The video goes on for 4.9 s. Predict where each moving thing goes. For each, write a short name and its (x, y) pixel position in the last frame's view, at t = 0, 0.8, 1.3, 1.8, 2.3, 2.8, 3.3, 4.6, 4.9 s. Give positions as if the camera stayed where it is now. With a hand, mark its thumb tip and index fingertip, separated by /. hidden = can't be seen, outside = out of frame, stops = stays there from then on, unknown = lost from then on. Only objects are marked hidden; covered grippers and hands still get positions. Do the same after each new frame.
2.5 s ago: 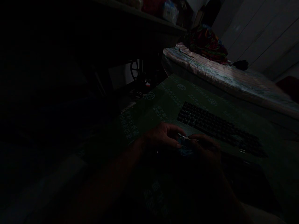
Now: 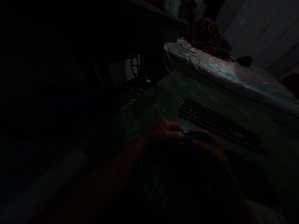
right hand: (190, 141)/(189, 134) (190, 136)/(190, 140) (189, 136)/(189, 135) (189, 135)/(187, 134) (189, 134)/(188, 134) (189, 133)/(190, 134) (190, 134)/(190, 138) (187, 141)/(188, 136) (189, 141)/(191, 139)

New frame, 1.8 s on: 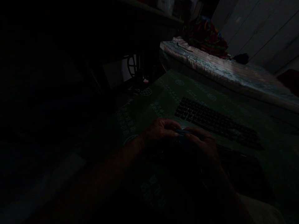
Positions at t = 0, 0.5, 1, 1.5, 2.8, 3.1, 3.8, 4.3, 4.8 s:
small blue-tipped cleaning tool: (182, 133) (183, 132) (183, 133) (183, 135) (182, 136) (183, 136) (180, 139) stops
left hand: (180, 136)/(181, 130) (179, 136)/(181, 130) (180, 136)/(181, 132) (181, 137)/(182, 132) (178, 137)/(178, 134) (180, 138)/(179, 134) (166, 117)/(164, 119) (172, 128)/(168, 129) (173, 129)/(169, 130)
right hand: (185, 135)/(183, 133) (185, 133)/(185, 133) (185, 133)/(186, 133) (186, 133)/(186, 137) (183, 140)/(185, 135) (185, 140)/(187, 137) (180, 144)/(181, 143) (183, 143)/(184, 143) (181, 143)/(182, 144)

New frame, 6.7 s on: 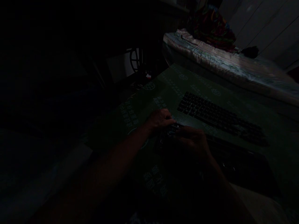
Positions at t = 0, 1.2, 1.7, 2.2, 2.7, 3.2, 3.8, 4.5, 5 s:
small blue-tipped cleaning tool: (175, 133) (176, 136) (180, 136) (182, 133) (179, 133) (182, 131) (185, 129) (184, 131) (189, 131)
left hand: (175, 121)/(170, 123) (174, 121)/(170, 122) (174, 120)/(170, 122) (172, 117)/(167, 119) (174, 127)/(174, 122) (173, 124)/(173, 121) (172, 123)/(171, 120) (165, 125)/(164, 121) (163, 125)/(162, 121)
right hand: (175, 136)/(174, 136) (179, 140)/(179, 139) (179, 143)/(179, 143) (183, 139)/(184, 138) (183, 138)/(183, 137) (186, 137)/(186, 137) (187, 134)/(187, 133) (185, 138)/(184, 140) (187, 135)/(189, 138)

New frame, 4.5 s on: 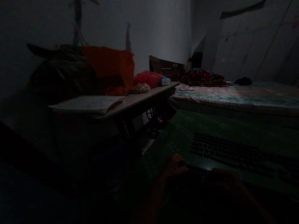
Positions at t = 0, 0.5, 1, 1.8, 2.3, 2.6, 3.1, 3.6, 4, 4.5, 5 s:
small blue-tipped cleaning tool: (206, 177) (211, 176) (212, 175) (210, 175) (214, 175) (210, 175) (212, 175) (209, 174) (208, 176) (205, 175) (203, 174)
left hand: (187, 171)/(185, 166) (185, 171)/(183, 166) (184, 170)/(182, 165) (186, 171)/(185, 164) (187, 170)/(185, 165) (190, 168)/(187, 163) (191, 167)/(188, 165) stops
right hand: (209, 185)/(210, 189) (211, 182)/(214, 186) (214, 183)/(217, 185) (216, 184)/(217, 186) (220, 184)/(218, 184) (216, 183)/(215, 183) (215, 180)/(215, 180) (213, 178)/(213, 179) (214, 180)/(212, 180) (208, 181)/(207, 182) (210, 180)/(207, 181)

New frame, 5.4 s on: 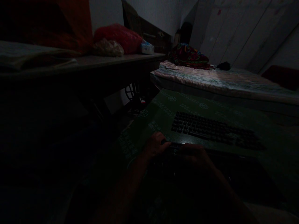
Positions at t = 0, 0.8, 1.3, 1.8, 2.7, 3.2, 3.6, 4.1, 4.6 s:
small blue-tipped cleaning tool: (178, 152) (187, 151) (185, 151) (184, 152) (179, 151) (180, 154) (182, 154) (177, 153) (185, 155)
right hand: (183, 157)/(182, 156) (190, 156)/(189, 155) (189, 157)/(188, 156) (187, 160)/(186, 159) (184, 157)/(182, 157) (184, 161)/(180, 159) (184, 160)/(183, 160) (181, 159)/(179, 159) (190, 162)/(187, 162)

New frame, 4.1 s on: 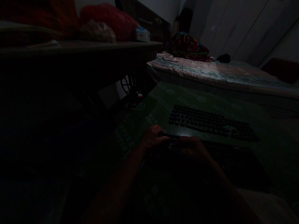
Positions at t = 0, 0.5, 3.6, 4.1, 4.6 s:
small blue-tipped cleaning tool: (173, 145) (180, 147) (166, 143) (164, 148) (164, 145)
right hand: (176, 151)/(175, 150) (185, 153)/(183, 153) (169, 147)/(167, 147) (169, 151)/(167, 151) (168, 151)/(165, 151)

